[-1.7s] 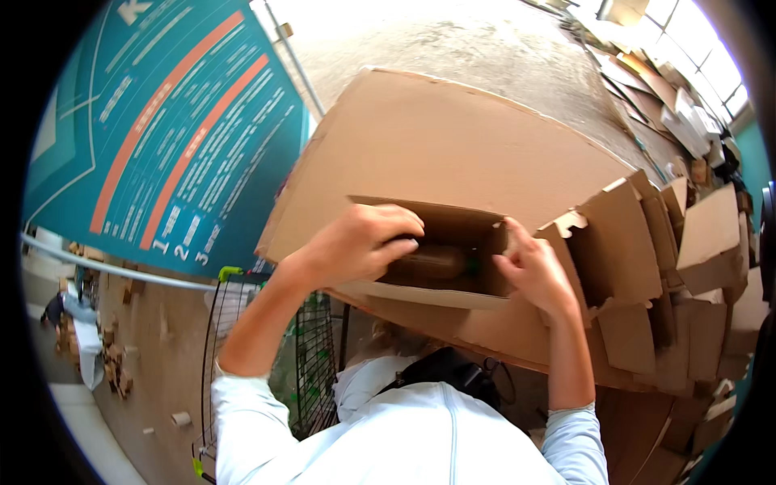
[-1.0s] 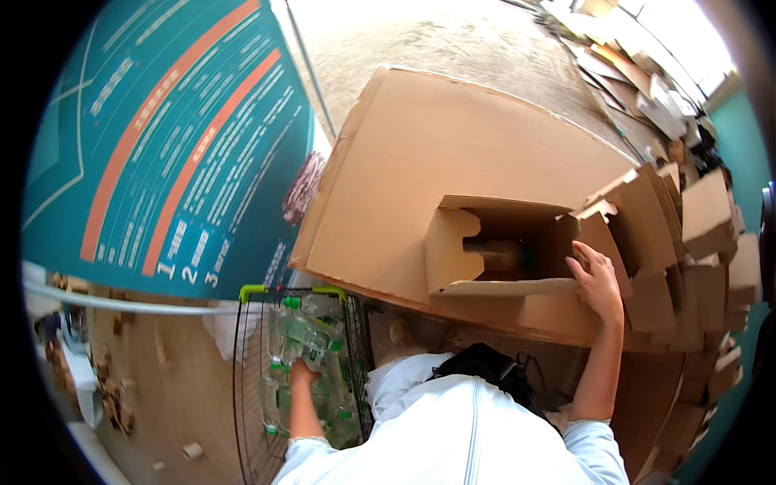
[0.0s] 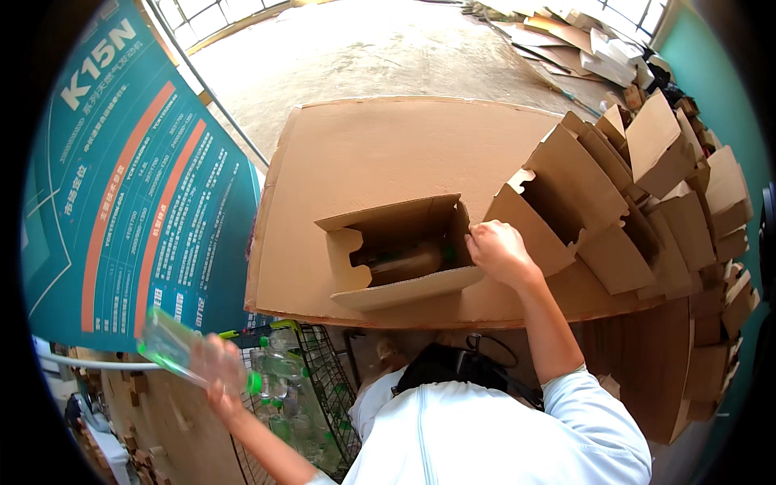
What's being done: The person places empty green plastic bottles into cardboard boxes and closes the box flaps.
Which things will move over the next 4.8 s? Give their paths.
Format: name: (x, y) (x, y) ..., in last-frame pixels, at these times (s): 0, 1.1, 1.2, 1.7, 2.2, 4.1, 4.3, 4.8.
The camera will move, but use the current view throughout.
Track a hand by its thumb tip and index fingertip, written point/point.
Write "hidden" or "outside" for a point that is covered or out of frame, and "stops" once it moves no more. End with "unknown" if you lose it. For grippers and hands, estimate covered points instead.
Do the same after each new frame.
brown cardboard box: (398, 252) (418, 247) (417, 246) (413, 245) (413, 242) (331, 159) (332, 142) (328, 138)
clear plastic bottle with green cap: (194, 354) (400, 287) (401, 286) (407, 284) (414, 270) hidden hidden hidden
left hand: (216, 384)/(198, 337) (407, 304)/(401, 281) (408, 307)/(399, 285) (366, 297)/(365, 287) (375, 283)/(368, 251) (320, 196)/(298, 146) (307, 173)/(302, 124) (335, 167)/(331, 124)
right hand: (469, 238)/(478, 250) (469, 259)/(471, 258) (469, 258)/(471, 258) (467, 245)/(473, 253) (460, 270)/(457, 238) (397, 197)/(402, 157) (409, 238)/(409, 213) unknown

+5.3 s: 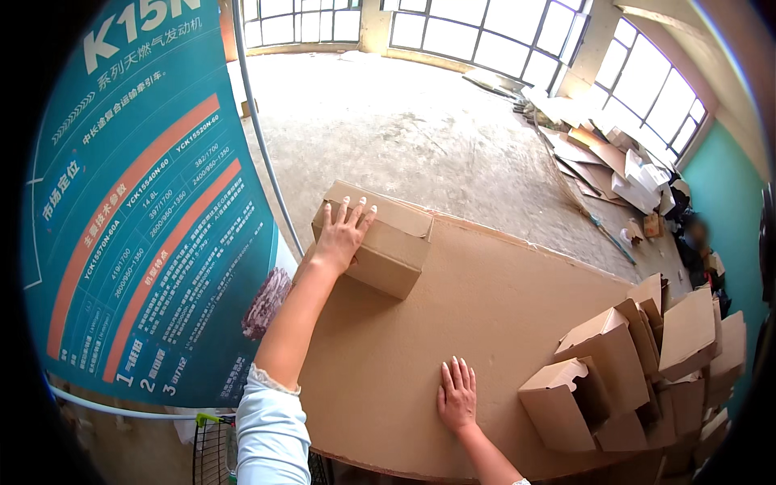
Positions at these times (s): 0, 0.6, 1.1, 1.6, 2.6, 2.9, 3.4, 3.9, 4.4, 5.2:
brown cardboard box: (373, 240) (378, 224) (378, 197) stops
small brown cardboard box: (564, 405) (564, 405) (564, 405) (564, 405) (552, 405) (499, 429) (417, 452) (442, 452) (431, 449) (437, 447)
clear plastic bottle with green cap: hidden hidden hidden hidden hidden hidden hidden (271, 444) (228, 454) (468, 453)
left hand: (351, 259)/(374, 210) (418, 283)/(365, 259) (420, 249)/(369, 231) (424, 353)/(403, 325) (528, 385)/(522, 378) (452, 438)/(445, 447) (258, 465)/(250, 461) (267, 433)/(267, 436) (219, 449)/(227, 441) (459, 484)/(455, 442)

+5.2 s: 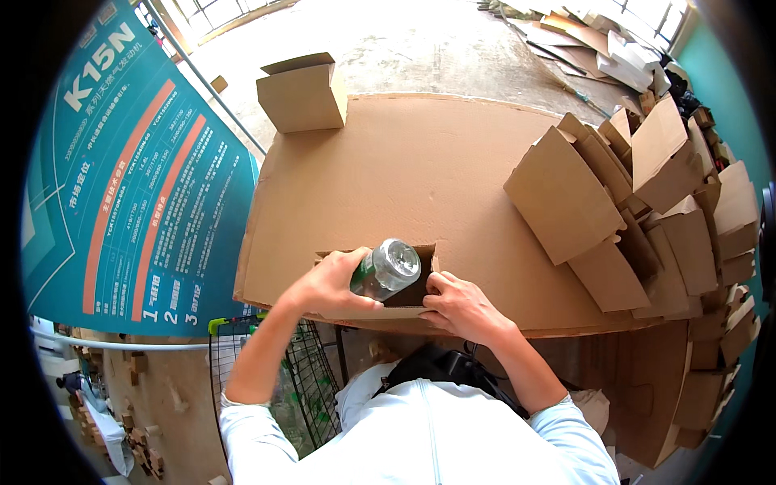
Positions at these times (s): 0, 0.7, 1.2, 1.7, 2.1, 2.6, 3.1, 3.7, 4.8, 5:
small brown cardboard box: (378, 284) (365, 292) (362, 294) (366, 289) (360, 286) (368, 285) (367, 190) (390, 98) (380, 86) (380, 86)
clear plastic bottle with green cap: (384, 270) (385, 291) (377, 288) (365, 284) (365, 284) hidden hidden hidden hidden hidden
left hand: (381, 308)/(376, 263) (372, 303)/(378, 284) (384, 296)/(390, 271) (340, 313)/(330, 294) (336, 295)/(310, 247) (355, 318)/(375, 264) (357, 221)/(358, 170) (376, 115)/(386, 79) (392, 318)/(394, 292) (385, 311)/(382, 286)
right hand: (425, 318)/(432, 309) (407, 322)/(417, 319) (413, 320)/(405, 296) (410, 318)/(417, 285) (407, 291)/(420, 258) (409, 320)/(391, 278) (425, 235)/(441, 200) (437, 275)/(449, 249) (470, 240)/(486, 206) (569, 195)/(597, 161)

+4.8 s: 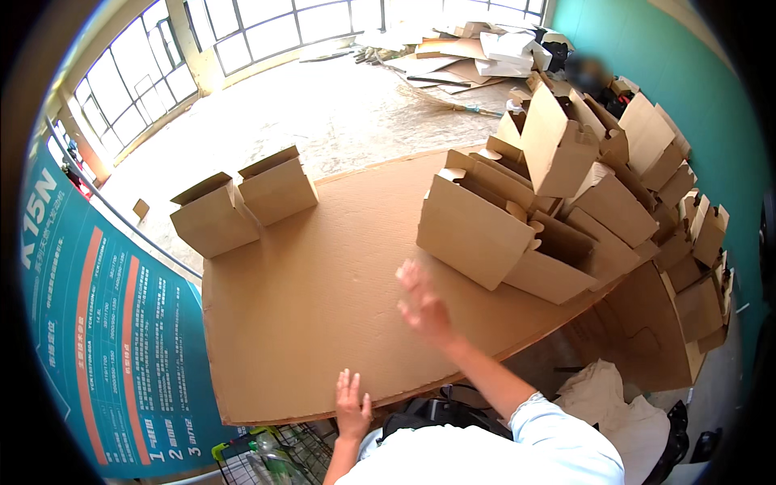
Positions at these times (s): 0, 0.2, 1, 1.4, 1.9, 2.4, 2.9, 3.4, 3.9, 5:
large brown cardboard box: (477, 224) (477, 224) (351, 362) (357, 350) (344, 354) (355, 348) (353, 350) (346, 348) (348, 361) (346, 343)
clear plastic bottle with green cap: hidden hidden hidden hidden hidden hidden (291, 463) outside (351, 341) (353, 346)
left hand: (366, 395)/(357, 373) (357, 391)/(344, 372) (289, 438)/(291, 433) (272, 430)/(269, 419) (316, 401)/(288, 389) (332, 473)/(307, 468) (312, 465)/(301, 465) outside/(210, 480) (360, 375)/(335, 326) (239, 391)/(248, 381)
right hand: (402, 305)/(403, 271) (474, 228)/(487, 187) (395, 390)/(398, 380) (413, 379)/(405, 357) (416, 371)/(412, 337) (416, 375)/(418, 347) (416, 375)/(418, 348) (410, 374)/(406, 345) (406, 379)/(409, 354) (409, 364)/(417, 357)

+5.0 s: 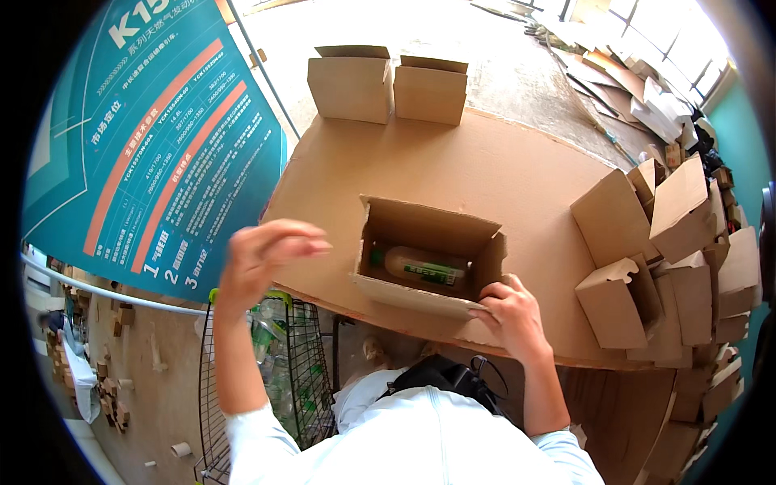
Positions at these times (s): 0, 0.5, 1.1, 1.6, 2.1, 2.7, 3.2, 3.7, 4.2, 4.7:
clear plastic bottle with green cap: hidden hidden (279, 374) (199, 329) (461, 261) (404, 288) (440, 289) hidden hidden hidden
left hand: (302, 242)/(315, 239) (319, 384)/(310, 368) (310, 380)/(295, 372) (197, 335)/(170, 336) (440, 291)/(465, 237) (398, 302)/(395, 289) (396, 265)/(383, 243) (388, 258)/(373, 203) (397, 309)/(426, 235) (401, 292)/(431, 229)
right hand: (474, 310)/(484, 309) (478, 315)/(487, 312) (479, 317)/(485, 313) (477, 326)/(476, 323) (473, 320)/(475, 320) (463, 320)/(466, 317) (473, 316)/(498, 272) (476, 261)/(493, 219) (443, 310)/(462, 254) (458, 281)/(484, 241)

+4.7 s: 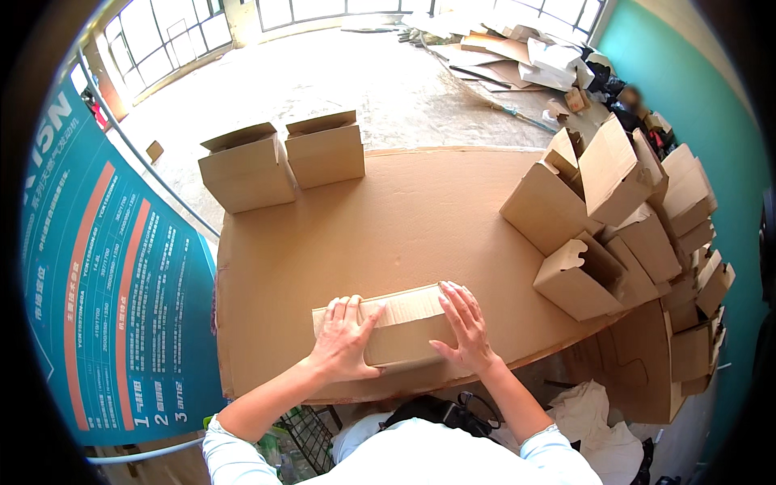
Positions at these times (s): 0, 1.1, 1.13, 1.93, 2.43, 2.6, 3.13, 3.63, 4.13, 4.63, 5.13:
large brown cardboard box: (388, 327) (427, 149) (427, 149) (423, 143) stops
brown cardboard box with notched flaps: (581, 276) (581, 276) (581, 276) (581, 276) (580, 275) (550, 285) (369, 349) (384, 359) (387, 365) (379, 365) (378, 367)
clear plastic bottle with green cap: hidden hidden hidden hidden hidden hidden hidden (282, 410) (265, 417) (262, 433) (189, 464)
left hand: (379, 367)/(384, 302) (414, 153)/(413, 114) (413, 152)/(413, 114) (432, 274)/(435, 235) (433, 369)/(420, 351) (415, 389)/(402, 375) (296, 474)/(285, 473) (279, 404)/(283, 408) (265, 398)/(274, 409) (254, 432)/(264, 440) outside/(167, 443)
right hand: (428, 340)/(438, 297) (472, 324)/(483, 300) (472, 325)/(483, 300) (465, 316)/(477, 293) (582, 303)/(584, 296) (561, 312)/(560, 308) (411, 376)/(391, 371) (415, 395)/(395, 383) (425, 390)/(415, 383) (420, 387)/(417, 384) (426, 385)/(425, 390)

